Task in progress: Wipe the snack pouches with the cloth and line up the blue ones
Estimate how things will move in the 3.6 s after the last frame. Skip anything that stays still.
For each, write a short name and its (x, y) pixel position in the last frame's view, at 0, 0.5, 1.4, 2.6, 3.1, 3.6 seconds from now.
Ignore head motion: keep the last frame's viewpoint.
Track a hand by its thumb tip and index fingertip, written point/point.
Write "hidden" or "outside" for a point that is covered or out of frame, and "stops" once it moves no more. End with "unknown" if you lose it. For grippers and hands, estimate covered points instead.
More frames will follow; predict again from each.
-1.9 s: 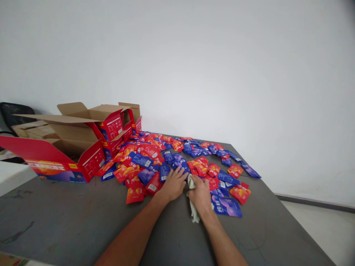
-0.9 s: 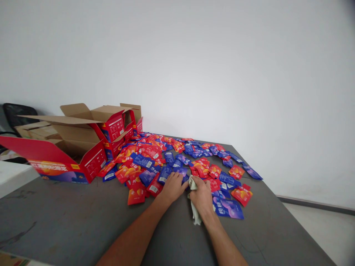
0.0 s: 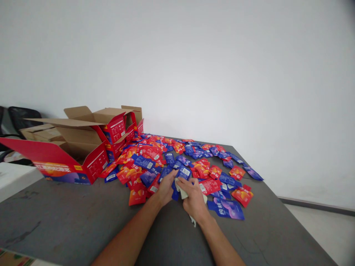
pale green cloth: (186, 197) (185, 195) (181, 197) (193, 201) (194, 201) (184, 199)
blue snack pouch: (180, 181) (179, 182) (173, 188) (165, 172) stops
blue snack pouch: hidden hidden (183, 175) (183, 175) (181, 181) (175, 176)
left hand: (178, 169)/(186, 171) (178, 171)/(183, 171) (177, 171)/(182, 174) (172, 178)/(177, 172) (187, 191)/(185, 187) (176, 177)/(176, 167)
right hand: (189, 197)/(175, 181) (190, 196)/(177, 179) (186, 197)/(173, 181) (198, 194)/(190, 177) (198, 194)/(190, 177) (188, 198)/(175, 181)

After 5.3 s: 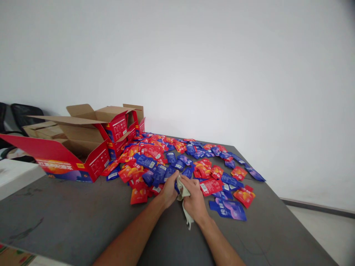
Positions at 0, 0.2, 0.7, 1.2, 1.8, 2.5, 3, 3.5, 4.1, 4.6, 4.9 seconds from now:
pale green cloth: (184, 196) (184, 195) (186, 197) (190, 202) (192, 201) (196, 199) (186, 198) (188, 195) stops
blue snack pouch: hidden (184, 176) (182, 177) (171, 172) hidden hidden hidden hidden hidden hidden hidden
blue snack pouch: hidden hidden hidden (178, 164) (180, 165) (183, 175) (184, 173) (184, 177) (179, 174) (181, 182) (181, 183)
right hand: (188, 192)/(179, 177) (189, 194)/(178, 178) (191, 195)/(179, 178) (194, 197)/(183, 181) (197, 195)/(187, 180) (201, 192)/(193, 176) (191, 196)/(179, 181) (193, 193)/(181, 178) (193, 188)/(186, 175) (193, 193)/(183, 177) (194, 193)/(183, 176)

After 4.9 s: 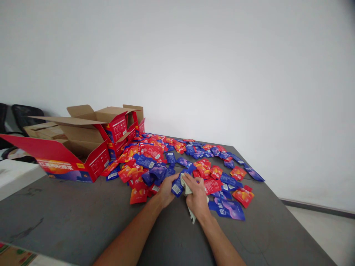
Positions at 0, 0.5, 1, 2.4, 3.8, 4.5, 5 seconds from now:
pale green cloth: (187, 192) (185, 199) (187, 200) (187, 193) (190, 190) (187, 190) (184, 199)
blue snack pouch: (180, 183) (172, 168) (167, 174) hidden hidden hidden hidden
blue snack pouch: (185, 163) (185, 163) (185, 163) (180, 182) (177, 177) (179, 185) (181, 176)
left hand: (181, 175)/(185, 175) (175, 174)/(175, 164) (167, 174)/(167, 170) (181, 169)/(182, 173) (177, 176)/(175, 166) (179, 170)/(187, 173) (179, 174)/(183, 170)
right hand: (193, 193)/(182, 176) (190, 198)/(177, 181) (193, 196)/(181, 180) (192, 189)/(184, 175) (194, 186)/(188, 173) (192, 189)/(185, 174) (188, 199)/(174, 182)

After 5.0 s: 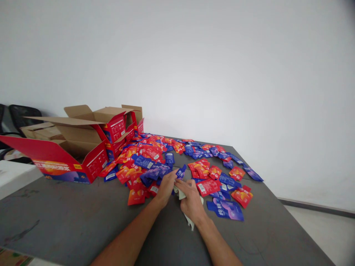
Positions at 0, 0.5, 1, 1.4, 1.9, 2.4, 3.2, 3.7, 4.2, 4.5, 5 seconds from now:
pale green cloth: (183, 199) (183, 197) (189, 196) (191, 196) (193, 194) (189, 195) (182, 197) (180, 196) (182, 196) (186, 195) (194, 197)
blue snack pouch: (179, 177) (160, 170) hidden hidden hidden hidden hidden hidden hidden hidden hidden
blue snack pouch: (169, 159) (169, 159) (170, 157) (174, 159) (184, 173) (183, 180) (180, 175) (176, 175) (180, 177) (174, 166) (171, 163)
left hand: (177, 174)/(181, 170) (163, 171)/(162, 166) (177, 169)/(177, 163) (181, 170)/(179, 165) (186, 182)/(185, 176) (182, 180)/(187, 174) (176, 181)/(179, 167) (176, 173)/(179, 171) (178, 173)/(180, 177) (175, 171)/(174, 162) (181, 179)/(186, 173)
right hand: (187, 200)/(173, 182) (188, 198)/(176, 181) (194, 192)/(186, 176) (195, 191)/(188, 176) (198, 190)/(192, 175) (193, 193)/(184, 177) (188, 198)/(173, 183) (186, 195)/(175, 179) (187, 197)/(176, 180) (191, 194)/(181, 177) (199, 191)/(193, 174)

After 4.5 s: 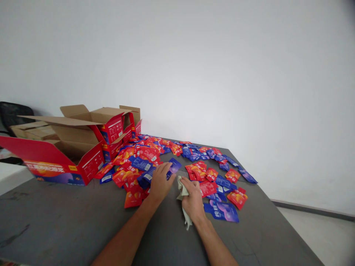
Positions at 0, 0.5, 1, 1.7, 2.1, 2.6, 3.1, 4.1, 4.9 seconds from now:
pale green cloth: (183, 197) (191, 198) (195, 200) (192, 199) (179, 199) (179, 200) (178, 194) (187, 202) (198, 202)
blue snack pouch: (172, 168) (170, 165) (167, 162) stops
red snack pouch: (207, 188) (207, 188) (196, 186) (184, 183) (179, 178) (179, 177) (173, 185) (170, 172) hidden
left hand: (173, 173)/(172, 164) (179, 181)/(183, 175) (191, 200)/(197, 191) (184, 188)/(185, 182) (177, 173)/(181, 177) (178, 177)/(179, 174) (175, 175)/(177, 176) (174, 181)/(178, 173) (184, 190)/(188, 179)
right hand: (188, 196)/(179, 179) (196, 193)/(190, 176) (199, 190)/(195, 177) (196, 193)/(191, 179) (183, 199)/(171, 184) (183, 201)/(169, 186) (182, 191)/(175, 179) (192, 196)/(183, 181) (200, 188)/(200, 184)

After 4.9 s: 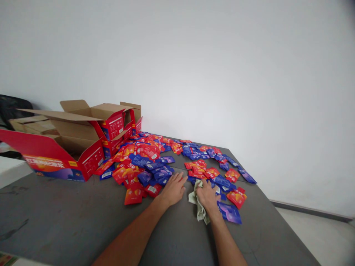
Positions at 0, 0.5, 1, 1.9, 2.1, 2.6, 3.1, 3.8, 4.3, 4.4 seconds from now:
pale green cloth: (198, 201) (190, 205) (185, 208) (191, 200) (192, 196) (188, 195) (186, 197) (183, 185) (191, 192) (191, 189)
blue snack pouch: (215, 191) (185, 179) (182, 181) (184, 182) (182, 182) (179, 178) (182, 175) (183, 174) (182, 183) (182, 185)
left hand: (184, 188)/(188, 177) (177, 188)/(181, 184) (167, 185)/(169, 183) (177, 186)/(181, 173) (172, 184)/(178, 175) (177, 175)/(176, 174) (178, 173)/(181, 171) (182, 182)/(183, 173) (181, 177)/(184, 172) (182, 179)/(186, 173)
right hand: (200, 186)/(199, 183) (190, 189)/(187, 187) (183, 192)/(179, 188) (193, 182)/(190, 183) (196, 179)/(193, 179) (191, 180)/(189, 176) (187, 182)/(185, 180) (178, 189)/(182, 174) (193, 186)/(190, 170) (193, 186)/(192, 169)

